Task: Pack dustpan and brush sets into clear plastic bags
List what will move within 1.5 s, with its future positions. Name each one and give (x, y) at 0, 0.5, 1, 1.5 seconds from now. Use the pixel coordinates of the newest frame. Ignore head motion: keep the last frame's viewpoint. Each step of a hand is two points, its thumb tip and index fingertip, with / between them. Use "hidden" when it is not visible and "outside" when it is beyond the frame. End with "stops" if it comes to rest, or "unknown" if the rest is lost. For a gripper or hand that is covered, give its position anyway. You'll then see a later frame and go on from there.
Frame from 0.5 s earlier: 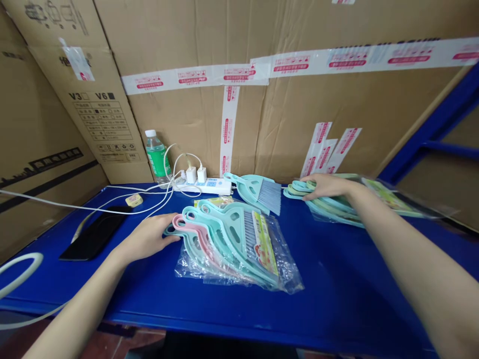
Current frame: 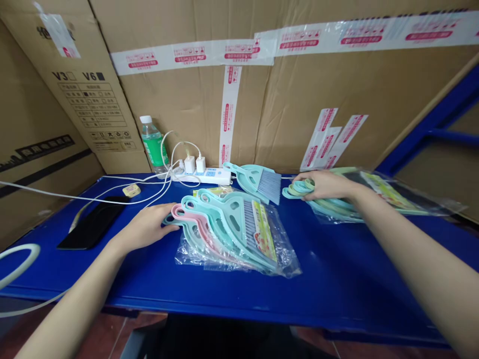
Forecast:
stack of bagged green and teal dustpan sets: (350, 197) (347, 218) (310, 217) (297, 225)
left hand: (179, 225)/(183, 220) (175, 225)/(183, 215) (173, 222)/(177, 217) (172, 221)/(173, 218)
right hand: (300, 196)/(291, 187) (296, 219)/(284, 209) (256, 215)/(248, 200) (255, 207)/(251, 174)

